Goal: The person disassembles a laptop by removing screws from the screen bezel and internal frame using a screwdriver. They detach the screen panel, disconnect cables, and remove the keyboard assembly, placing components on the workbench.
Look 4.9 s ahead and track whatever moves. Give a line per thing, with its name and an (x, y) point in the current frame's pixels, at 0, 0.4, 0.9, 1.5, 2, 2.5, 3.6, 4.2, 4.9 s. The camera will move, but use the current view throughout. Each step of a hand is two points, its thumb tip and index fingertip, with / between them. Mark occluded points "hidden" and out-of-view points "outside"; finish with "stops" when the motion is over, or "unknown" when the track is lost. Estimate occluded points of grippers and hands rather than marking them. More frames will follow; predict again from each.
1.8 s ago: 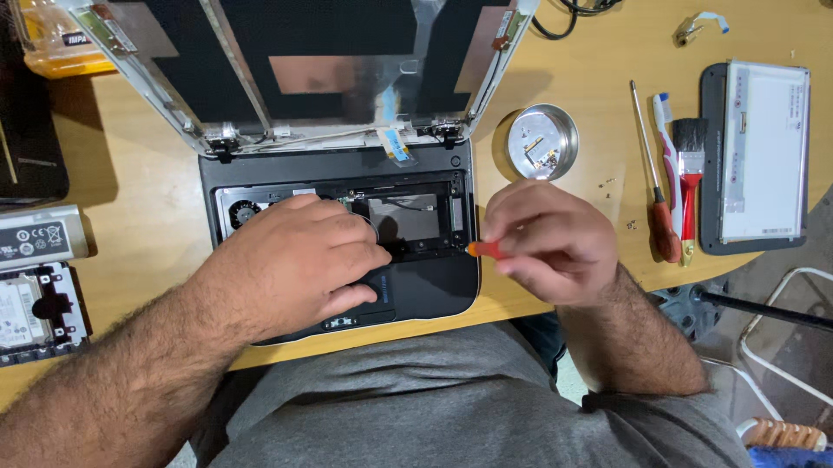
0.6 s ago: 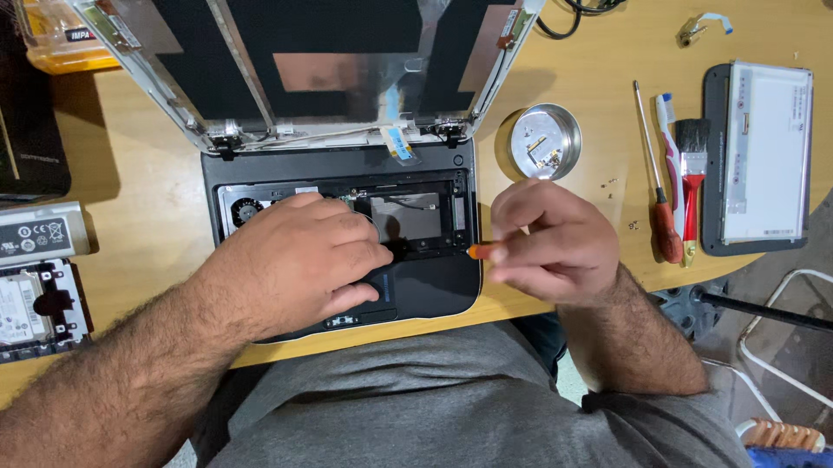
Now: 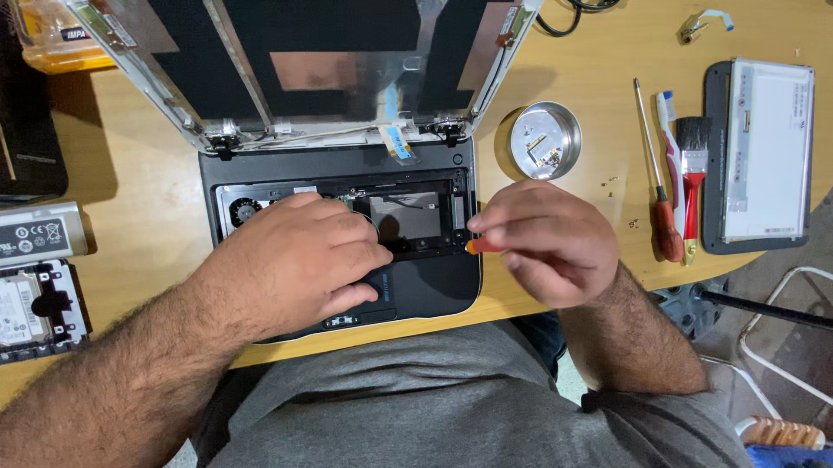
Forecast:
small orange and red screwdriver: (482, 244) (476, 246) (495, 241) (546, 227) (529, 226) (610, 236) hidden hidden (599, 186)
left hand: (373, 296)/(383, 260) (374, 294)/(380, 260) (370, 297)/(382, 261) (387, 298)/(391, 251) (457, 279)/(459, 240) (456, 284)/(449, 286) (389, 280)/(390, 262) (372, 270)/(366, 248) (369, 270)/(371, 241)
right hand: (508, 254)/(490, 238) (518, 253)/(488, 244) (516, 250)/(512, 234) (604, 226)/(618, 209) (586, 225)/(603, 204) (614, 257)/(627, 249) (574, 187)/(574, 187) (563, 156)/(559, 154) (606, 191)/(621, 146)

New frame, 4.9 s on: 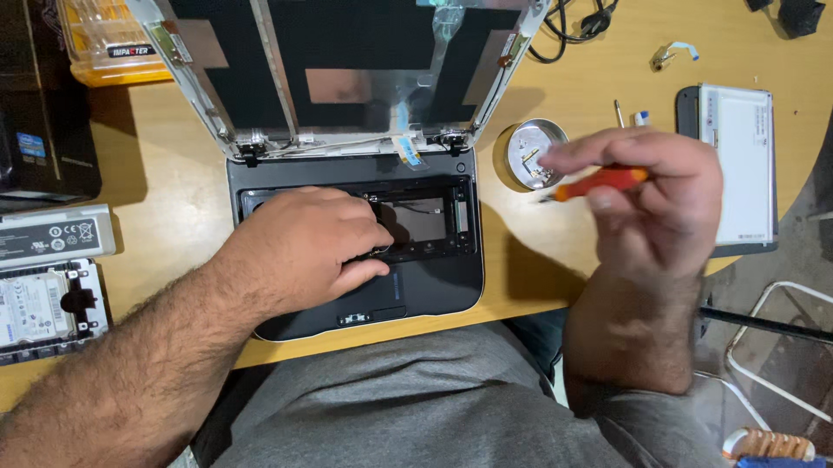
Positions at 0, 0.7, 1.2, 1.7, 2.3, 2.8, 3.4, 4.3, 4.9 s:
small orange and red screwdriver: (592, 183) (487, 174) (489, 167) (479, 174) (484, 169) (480, 165) (481, 168) (487, 158) (484, 164)
left hand: (382, 270)/(384, 243) (379, 282)/(381, 255) (378, 280)/(384, 252) (380, 294)/(382, 256) stops
right hand: (598, 188)/(610, 149) (476, 179)/(488, 168) (493, 176)/(505, 144) (481, 190)/(486, 169) (489, 185)/(486, 159) (491, 181)/(489, 153) (487, 166)/(496, 157) (499, 158)/(508, 136) (518, 164)/(494, 153)

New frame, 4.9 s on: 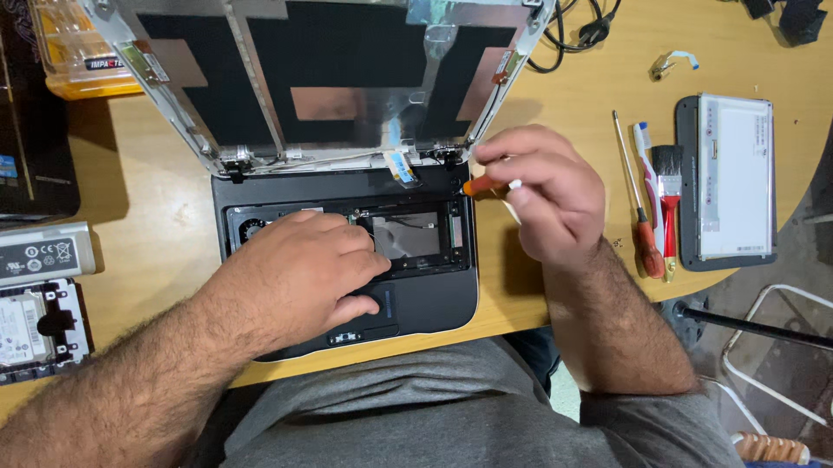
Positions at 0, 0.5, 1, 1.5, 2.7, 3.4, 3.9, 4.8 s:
right hand: (516, 186)/(491, 174) (499, 198)/(493, 173) (491, 194)/(493, 170) (486, 206)/(488, 189) (506, 180)/(490, 175) (491, 185)/(485, 176) (494, 189)/(490, 179) (483, 192)/(488, 188)

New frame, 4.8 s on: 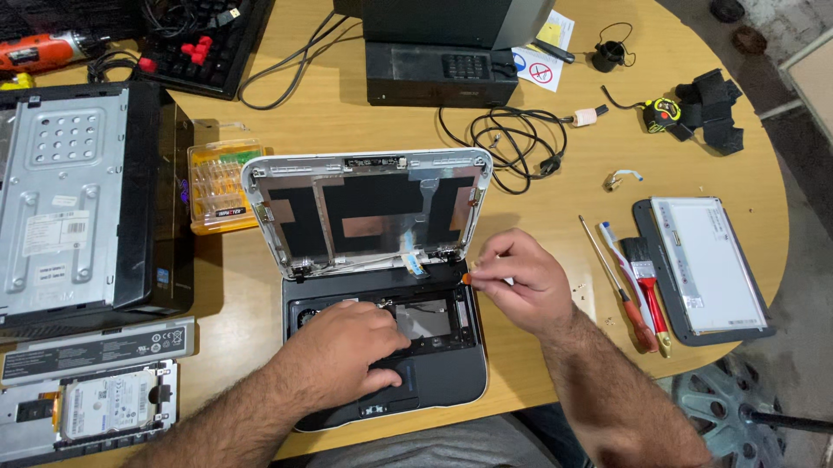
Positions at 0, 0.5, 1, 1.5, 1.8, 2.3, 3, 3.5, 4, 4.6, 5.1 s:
small orange and red screwdriver: (469, 278) (477, 267) (475, 271) (495, 267) (501, 265) (491, 269) (423, 322) (434, 310) hidden hidden (561, 264)
left hand: (398, 385)/(404, 348) (397, 385)/(403, 350) (398, 385)/(404, 348) (396, 384)/(404, 348) (401, 383)/(399, 349) (406, 374)/(404, 337) (406, 334)/(406, 325) (395, 330)/(398, 326) (408, 358)/(392, 355) (406, 347)/(386, 350) (400, 348)/(395, 340)
right hand: (472, 278)/(473, 274) (476, 271)/(473, 251) (480, 268)/(471, 255) (514, 263)/(504, 254) (516, 263)/(513, 253) (508, 270)/(505, 260) (449, 323)/(444, 317) (464, 314)/(464, 307) (403, 361)/(412, 342) (411, 347)/(422, 354) (548, 266)/(543, 263)

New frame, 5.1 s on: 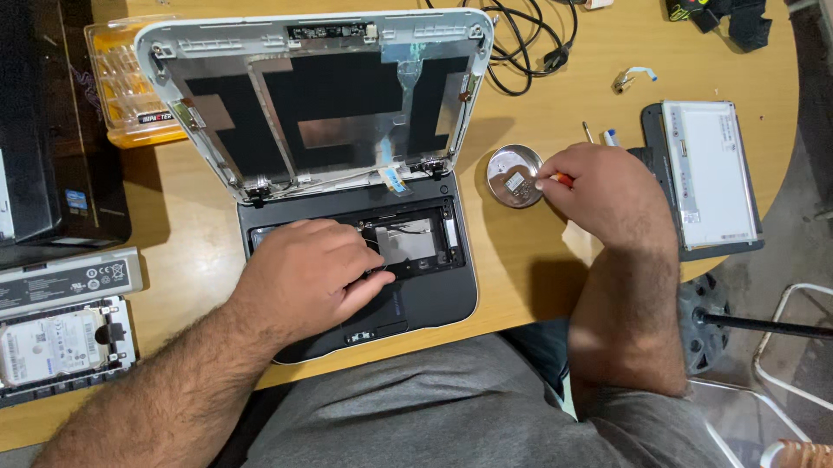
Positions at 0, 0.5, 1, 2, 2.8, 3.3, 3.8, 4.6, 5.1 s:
small orange and red screwdriver: (561, 178) (583, 164) (441, 230) (266, 289) (254, 302) (250, 308) (252, 292) (244, 298) (232, 304)
left hand: (384, 274)/(377, 266) (357, 252)/(354, 237) (222, 222)/(242, 203) (242, 262)/(253, 251) (250, 268)/(255, 253) (258, 271)/(253, 252) (251, 273)/(254, 250) (246, 278)/(254, 261) (263, 288)/(257, 267)
right hand: (547, 180)/(541, 177) (572, 174)/(552, 150) (419, 254)/(436, 203) (278, 303)/(262, 286) (237, 323)/(236, 295) (250, 322)/(231, 309) (266, 294)/(248, 285) (260, 310)/(238, 317) (248, 302)/(231, 306)

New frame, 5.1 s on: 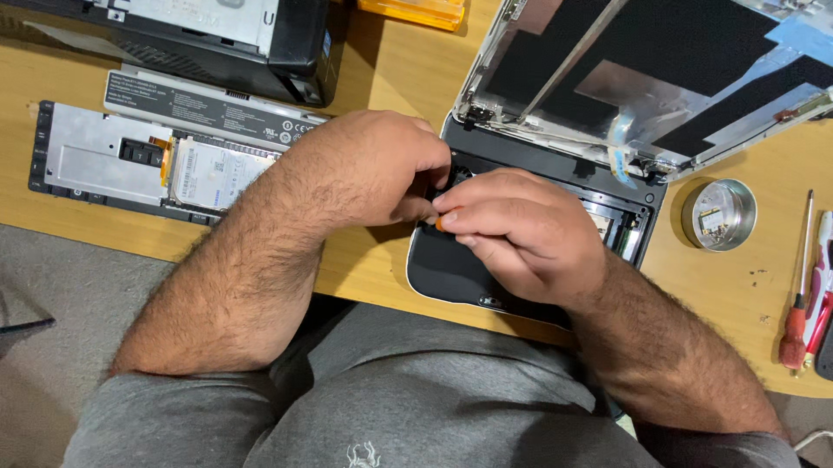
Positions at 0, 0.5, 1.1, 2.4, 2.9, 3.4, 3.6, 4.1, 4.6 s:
left hand: (431, 213)/(432, 190) (433, 203)/(433, 190) (427, 214)/(431, 184) (459, 243)/(454, 212) (453, 242)/(447, 213) (406, 165)/(426, 174) (403, 147)/(421, 150) (415, 185)/(436, 176) (424, 218)/(440, 200)
right hand: (460, 229)/(443, 225) (459, 229)/(437, 221) (443, 234)/(432, 223) (453, 239)/(448, 243) (464, 246)/(446, 222) (473, 243)/(451, 234) (455, 242)/(452, 225) (482, 211)/(452, 212) (457, 244)/(445, 222)

